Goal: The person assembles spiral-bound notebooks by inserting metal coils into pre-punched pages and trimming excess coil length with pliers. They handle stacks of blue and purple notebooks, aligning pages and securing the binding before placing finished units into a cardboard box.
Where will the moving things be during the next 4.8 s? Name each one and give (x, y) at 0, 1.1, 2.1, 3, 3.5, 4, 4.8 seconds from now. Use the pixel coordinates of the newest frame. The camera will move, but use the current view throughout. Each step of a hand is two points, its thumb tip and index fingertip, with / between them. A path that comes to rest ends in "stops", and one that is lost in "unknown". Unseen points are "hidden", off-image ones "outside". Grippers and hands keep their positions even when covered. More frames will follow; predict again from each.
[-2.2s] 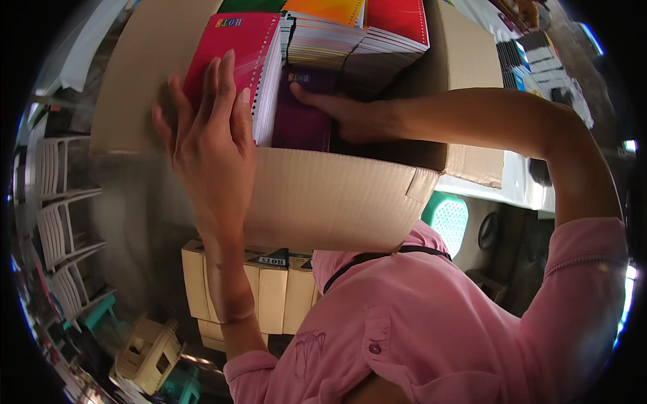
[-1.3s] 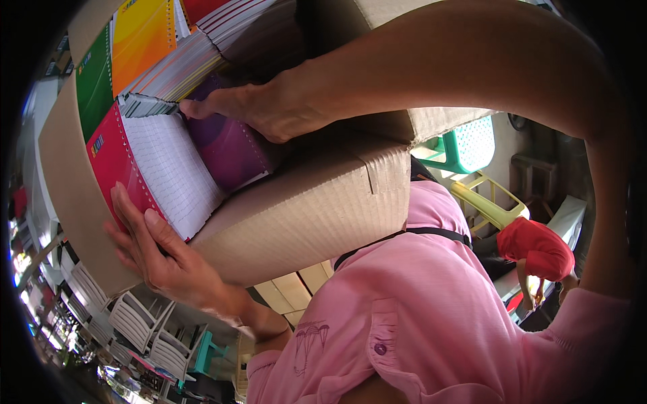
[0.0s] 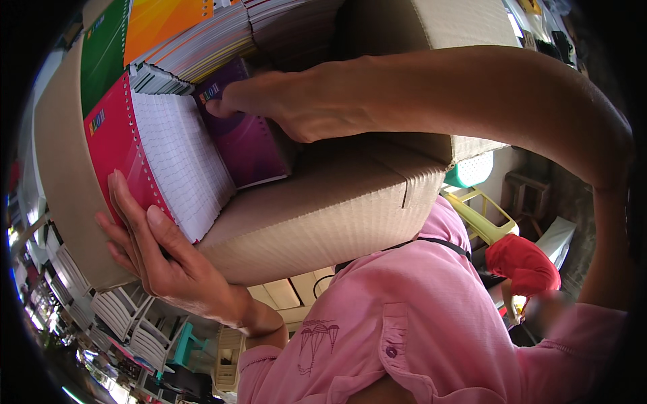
stack of unbound purple notebooks: (244, 129) (246, 130) (266, 127) (268, 125) (263, 146) hidden (467, 19)
left hand: (148, 210)/(124, 177) (155, 218)/(133, 181) (183, 211)/(155, 168) (182, 204)/(160, 163) (177, 206)/(155, 168) (160, 200)/(136, 164) (285, 174)/(63, 243)
right hand: (213, 108)/(247, 96) (221, 129)/(229, 113) (248, 111)/(247, 95) (290, 116)/(252, 113) (248, 73)/(248, 66) unknown

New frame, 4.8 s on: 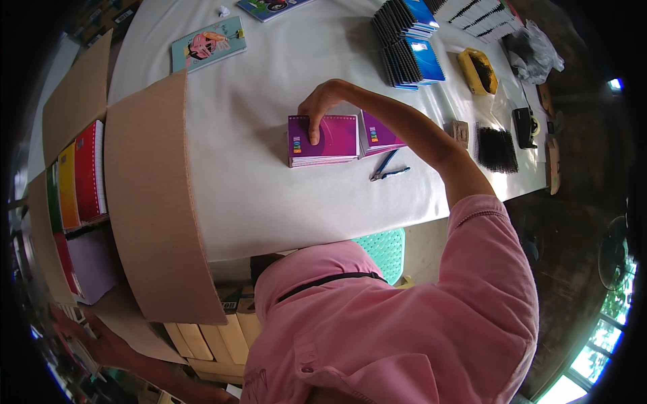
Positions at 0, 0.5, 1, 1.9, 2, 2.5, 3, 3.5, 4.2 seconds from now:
stack of unbound purple notebooks: (323, 138) (324, 160) stops
stack of unbound purple notebooks: hidden hidden hidden hidden (133, 239) (74, 337) (330, 130) (321, 141) (336, 135)
left hand: (81, 310)/(56, 311) (84, 311)/(61, 312) (88, 282)/(76, 268) (86, 290)/(78, 274) (85, 289)/(77, 274) (80, 317)/(64, 299) (293, 377)/(318, 357) (258, 169)/(243, 155) (292, 143)/(289, 129)
right hand: (315, 146)/(307, 142) (324, 111)/(305, 81) (126, 260)/(143, 243) (135, 233)/(147, 228) (127, 233)/(141, 227) (64, 347)/(64, 289) (343, 114)/(335, 116) (380, 137)/(386, 136) (364, 132)/(373, 141)

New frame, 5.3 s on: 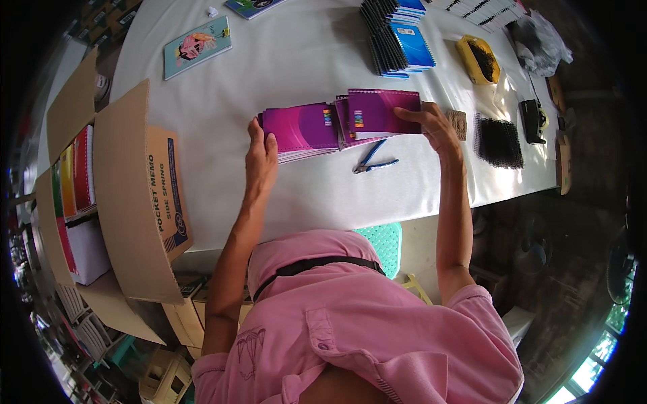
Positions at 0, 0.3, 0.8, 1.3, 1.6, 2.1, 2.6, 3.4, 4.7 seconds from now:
stack of unbound purple notebooks: (299, 129) (303, 128) (299, 140) (303, 128) (304, 128) (294, 131) (306, 129) (368, 117) (368, 117)
blue-handled pliers: (372, 162) (372, 162) (372, 162) (372, 162) (372, 162) (372, 162) (372, 162) (370, 162) (448, 147)
teal plastic stool: (383, 246) (383, 246) (383, 246) (383, 246) (383, 246) (383, 246) (383, 246) (383, 246) (376, 231)
left hand: (269, 133)/(253, 120) (279, 132)/(256, 120) (238, 116)/(240, 116) (266, 122)/(252, 106) (271, 122)/(257, 101) (260, 115)/(254, 111) (282, 117)/(250, 103) (259, 128)/(282, 139) (321, 163)/(327, 141)
right hand: (398, 110)/(401, 113) (387, 116)/(407, 122) (339, 110)/(353, 104) (392, 117)/(402, 112) (389, 119)/(404, 112) (382, 113)/(383, 110) (379, 123)/(397, 103) (373, 175)/(376, 162) (391, 241)/(391, 236)

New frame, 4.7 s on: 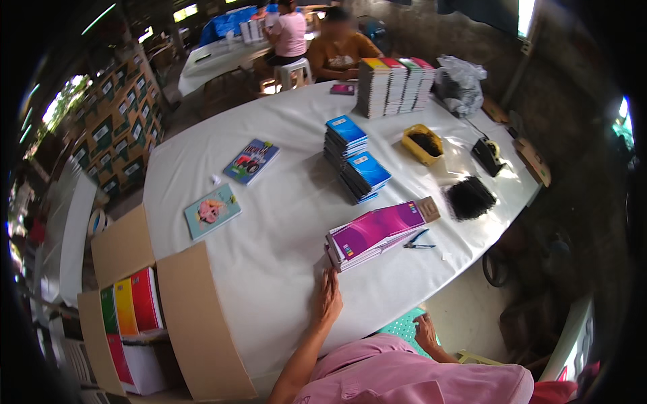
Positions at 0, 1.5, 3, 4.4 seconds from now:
purple pocket notebook: hidden hidden (325, 248) (396, 290)
left hand: (335, 288)/(334, 270) (327, 293)/(316, 277) (315, 270)/(308, 255) (404, 287)/(404, 267)
right hand: (418, 326)/(415, 321) (427, 244)/(423, 237) (428, 229)/(437, 217) (443, 186)/(446, 185)

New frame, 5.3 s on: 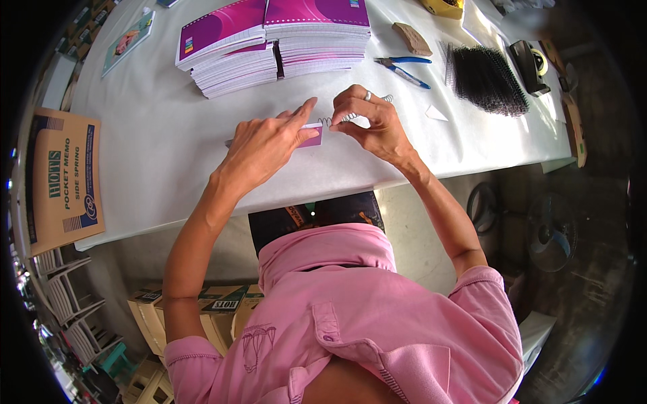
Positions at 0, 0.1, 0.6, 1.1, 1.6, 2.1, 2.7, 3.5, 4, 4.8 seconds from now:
purple pocket notebook: (281, 137) (282, 139) (281, 138) (278, 151) (282, 173) (282, 167) (278, 161) (286, 147) (282, 142) (297, 146)
black spiral coil: (354, 112) (354, 114) (357, 125) (360, 164) (365, 174) (362, 163) (357, 152) (334, 139) (313, 128) (307, 140)
small brown cardboard block: (412, 39) (412, 39) (412, 39) (412, 39) (430, 32) (368, 115) (347, 117) (315, 123) (318, 107) (300, 113)
left hand: (307, 136)/(312, 100) (308, 136)/(313, 101) (308, 138)/(315, 99) (312, 159)/(322, 124) (318, 186)/(342, 149) (311, 178)/(324, 132) (301, 172)/(295, 110) (298, 156)/(290, 93) (285, 146)/(258, 76) (291, 145)/(237, 90)
right hand: (334, 130)/(333, 120) (334, 129)/(335, 118) (334, 136)/(335, 117) (363, 112)/(350, 107) (431, 39)/(421, 32) (374, 126)/(375, 105) (348, 141)/(333, 119) (328, 128)/(311, 124) (315, 111)/(306, 113) (301, 121)/(295, 117)

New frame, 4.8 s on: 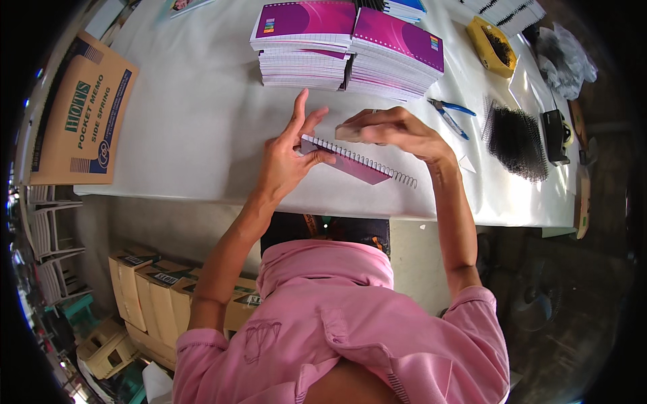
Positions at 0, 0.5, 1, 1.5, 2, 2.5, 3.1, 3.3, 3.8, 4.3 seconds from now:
purple pocket notebook: (346, 162) (346, 164) (335, 155) (326, 132) (333, 131) (322, 133) (187, 125) stops
purple pocket notebook: (305, 20) (305, 20) (305, 20) (305, 20) (305, 20) (305, 20) (304, 26) (286, 61) (293, 98) (319, 160)
black spiral coil: (361, 161) (360, 164) (351, 157) (353, 139) (356, 143) (336, 140) (198, 116) (203, 108) stops
small brown cardboard block: (359, 132) (391, 128) (404, 141) stops
blue-handled pliers: (450, 113) (450, 113) (450, 113) (454, 113) (363, 189) (409, 171) (453, 157) stops
left hand: (337, 158)/(303, 88) (330, 155)/(332, 113) (330, 164)/(340, 135) (324, 164)/(332, 122) (324, 165)/(339, 123) (305, 167)/(314, 125) (223, 134)/(207, 92) (224, 86)/(260, 79) (257, 99)/(265, 68) (316, 166)/(289, 96)
right hand: (360, 140)/(348, 132) (390, 139)/(382, 127) (355, 166)/(362, 156) (447, 125)/(455, 108) (361, 201)/(364, 177) (409, 174)/(402, 162) (327, 52)/(314, 37) (321, 89)/(298, 76) (381, 69)/(408, 31) (335, 171)/(338, 159)

